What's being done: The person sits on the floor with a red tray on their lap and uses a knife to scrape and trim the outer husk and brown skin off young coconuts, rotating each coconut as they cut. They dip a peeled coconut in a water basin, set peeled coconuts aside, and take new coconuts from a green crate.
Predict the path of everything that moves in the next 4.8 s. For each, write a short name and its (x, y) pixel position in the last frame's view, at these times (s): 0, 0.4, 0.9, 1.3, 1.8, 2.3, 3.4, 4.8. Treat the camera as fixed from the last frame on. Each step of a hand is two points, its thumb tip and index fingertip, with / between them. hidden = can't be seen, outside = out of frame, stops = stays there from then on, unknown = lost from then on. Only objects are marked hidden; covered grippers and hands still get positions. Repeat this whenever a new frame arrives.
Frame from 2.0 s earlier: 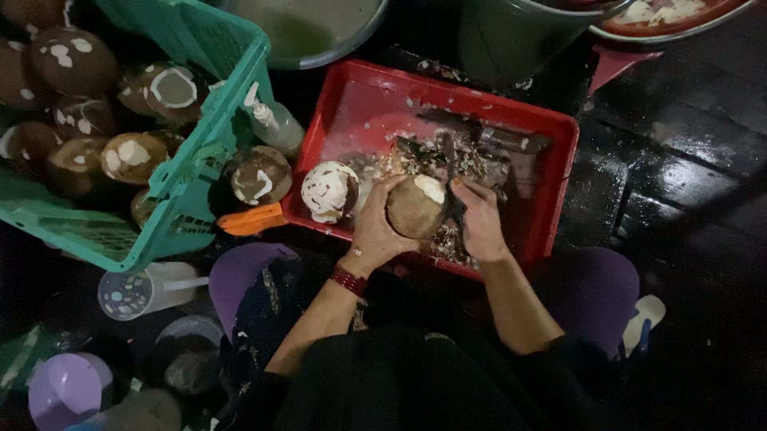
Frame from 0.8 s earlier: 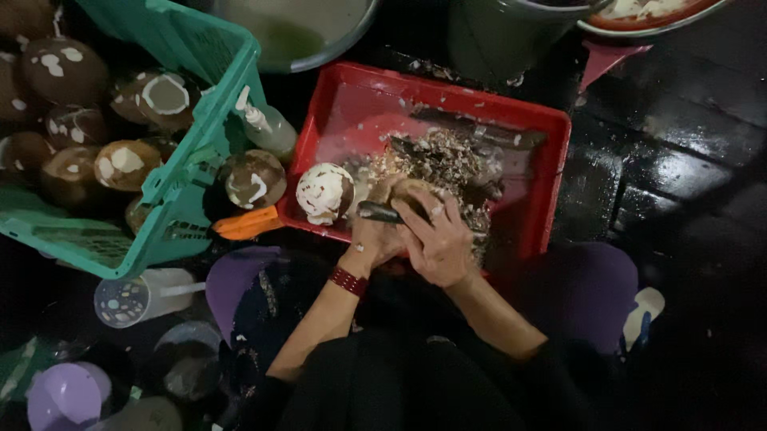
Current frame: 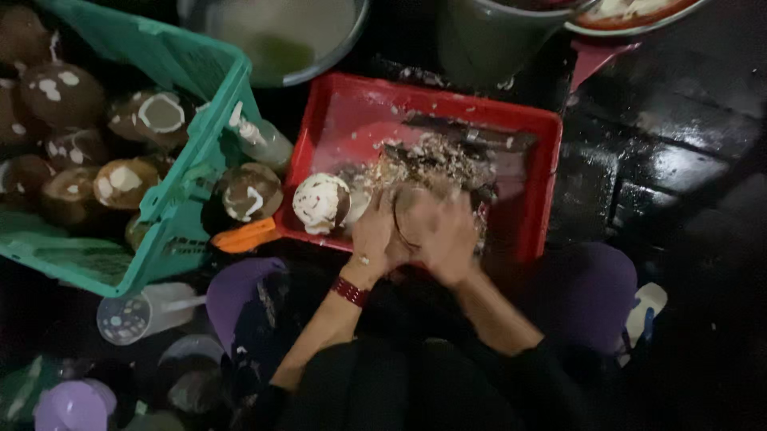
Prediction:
left hand: (423, 249)/(396, 188) (426, 237)/(399, 185) (418, 238)/(400, 192) (417, 242)/(395, 185) (418, 238)/(401, 187) (433, 248)/(395, 178) (432, 246)/(404, 169) (425, 232)/(402, 178)
right hand: (418, 210)/(425, 188) (418, 190)/(412, 196) (431, 193)/(430, 187) (411, 213)/(427, 190) (426, 199)/(442, 183) (439, 184)/(433, 180) (442, 186)/(431, 180) (428, 190)/(440, 175)

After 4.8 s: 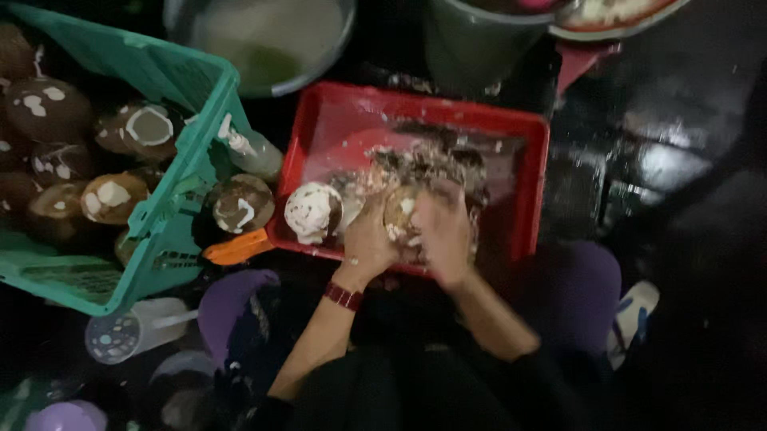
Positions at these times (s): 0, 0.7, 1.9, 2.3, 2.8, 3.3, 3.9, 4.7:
small black-handled peeling knife: hidden hidden (378, 204) hidden hidden hidden (433, 189) (435, 195)
left hand: (419, 237)/(394, 185) (393, 231)/(406, 176) (408, 229)/(385, 186) (407, 221)/(388, 183) (415, 234)/(382, 183) (418, 239)/(398, 182) (409, 227)/(389, 177) (417, 225)/(396, 179)
right hand: (420, 196)/(431, 180) (427, 194)/(425, 188) (400, 213)/(399, 193) (412, 200)/(427, 173) (427, 191)/(419, 191) (416, 190)/(416, 196) (437, 186)/(423, 184) (410, 196)/(406, 188)

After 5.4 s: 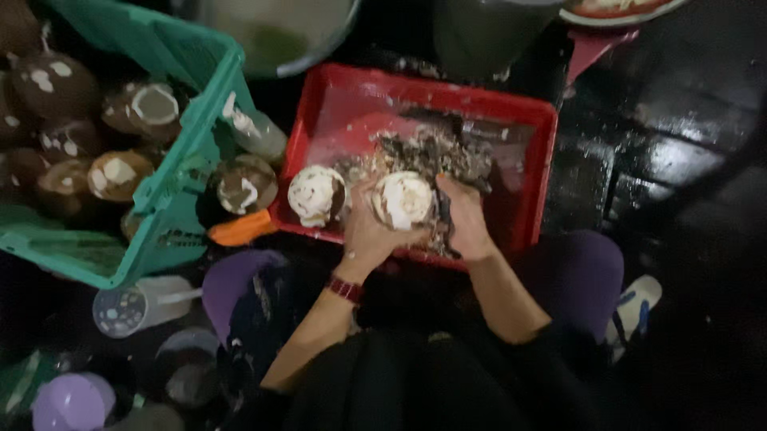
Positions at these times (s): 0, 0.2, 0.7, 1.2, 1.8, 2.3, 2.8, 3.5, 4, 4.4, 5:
small black-handled peeling knife: (440, 186) (435, 174) (434, 180) (433, 171) hidden hidden hidden hidden (432, 185) (429, 183) hidden
left hand: (425, 228)/(376, 178) (422, 228)/(387, 171) (421, 233)/(377, 166) (427, 230)/(393, 166) (423, 224)/(402, 169) (418, 227)/(410, 171) (417, 232)/(396, 175) (410, 227)/(392, 171) (415, 234)/(416, 180) (424, 226)/(402, 171) (419, 231)/(406, 175)
right hand: (439, 178)/(427, 180) (439, 171)/(426, 166) (435, 175)/(427, 171) (428, 179)/(422, 165) (418, 195)/(416, 174) (433, 178)/(418, 176) (419, 171)/(417, 172) (417, 172)/(424, 164) (424, 163)/(413, 168) (419, 173)/(412, 173) (428, 178)/(425, 175)

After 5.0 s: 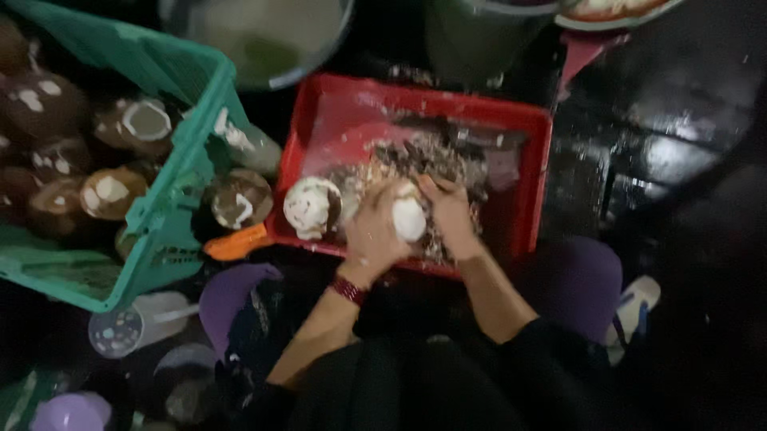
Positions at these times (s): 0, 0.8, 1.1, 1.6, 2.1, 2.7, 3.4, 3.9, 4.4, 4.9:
small black-handled peeling knife: hidden hidden (423, 206) hidden hidden (386, 183) (414, 199) (432, 209) (411, 200) (384, 188)
left hand: (417, 240)/(402, 185) (419, 231)/(394, 183) (386, 231)/(401, 179) (408, 228)/(385, 178) (408, 223)/(380, 175) (408, 219)/(383, 174) (417, 225)/(389, 169) (402, 228)/(400, 182) (411, 229)/(390, 178) (403, 217)/(397, 187)
right hand: (425, 186)/(422, 183) (421, 191)/(421, 181) (431, 192)/(425, 189) (415, 194)/(416, 185) (399, 198)/(407, 188) (409, 190)/(409, 180) (418, 177)/(409, 175) (428, 176)/(416, 180) (409, 180)/(404, 184) (409, 187)/(409, 170)

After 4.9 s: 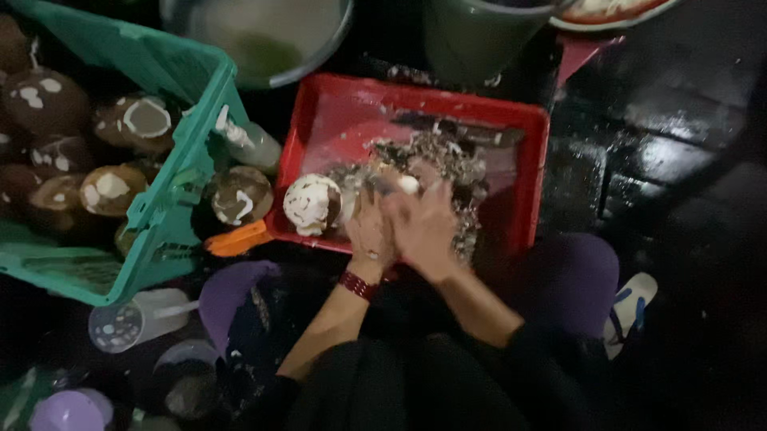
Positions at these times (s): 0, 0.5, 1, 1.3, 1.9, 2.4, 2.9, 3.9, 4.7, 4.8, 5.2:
brown-and-white coconut: (403, 198) (405, 206) (405, 208) (404, 204) (404, 204) (404, 206) (410, 204) (398, 204) (364, 184) (363, 186) (358, 178)
small black-handled peeling knife: (383, 187) (397, 180) (410, 173) (417, 169) (422, 174) (426, 178) (425, 173) (432, 186) hidden hidden hidden
long knife with metal collar: (463, 131) (463, 131) (463, 131) (463, 131) (463, 131) (463, 131) (463, 131) (463, 131) (463, 131) (450, 127) (430, 135)
left hand: (401, 216)/(396, 186) (404, 227)/(407, 186) (417, 237)/(388, 180) (418, 222)/(389, 176) (414, 220)/(387, 186) (422, 233)/(396, 181) (424, 220)/(401, 175) (419, 237)/(379, 175) (324, 194)/(353, 172) (323, 188)/(356, 168) (318, 180)/(355, 159)
right hand: (408, 185)/(408, 169) (423, 178)/(412, 185) (428, 180)/(425, 181) (411, 185)/(408, 176) (404, 196)/(410, 177) (433, 169)/(430, 167) (422, 184)/(419, 177) (438, 182)/(435, 179) (469, 140)/(467, 118) (474, 139)/(472, 117) (439, 177)/(451, 147)

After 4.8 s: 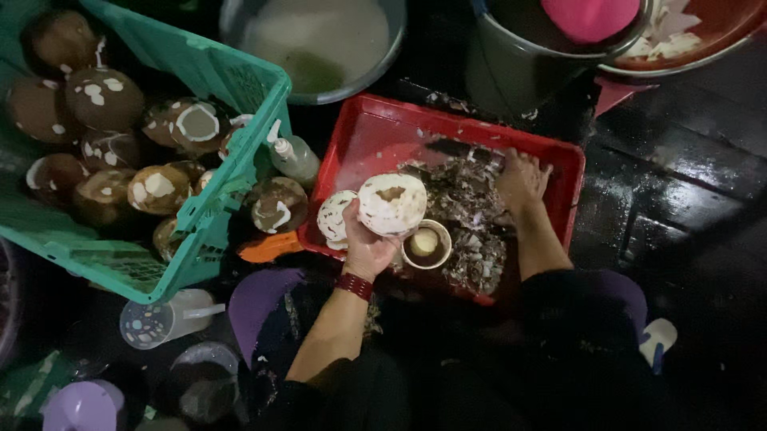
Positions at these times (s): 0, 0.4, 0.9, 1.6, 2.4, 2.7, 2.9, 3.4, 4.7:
brown-and-white coconut: (391, 204) (387, 196) (390, 202) (396, 195) (400, 185) (383, 167) (358, 81) outside (410, 191)
long knife with metal collar: (482, 154) (468, 163) (434, 202) (422, 228) (420, 210) (444, 199) (479, 153) (463, 173) (434, 196)
left hand: (352, 202)/(385, 185) (349, 195)/(386, 177) (379, 208)/(376, 177) (368, 197)/(393, 180) (378, 199)/(395, 179) (364, 169)/(380, 152) (377, 85)/(326, 52) outside (403, 208)/(407, 170)
right hand: (502, 167)/(501, 145) (468, 202)/(481, 174) (461, 269)/(465, 244) (458, 260)/(463, 224) (442, 242)/(454, 211) (466, 229)/(465, 199) (492, 200)/(489, 200) (469, 206)/(473, 213) (448, 236)/(453, 220)

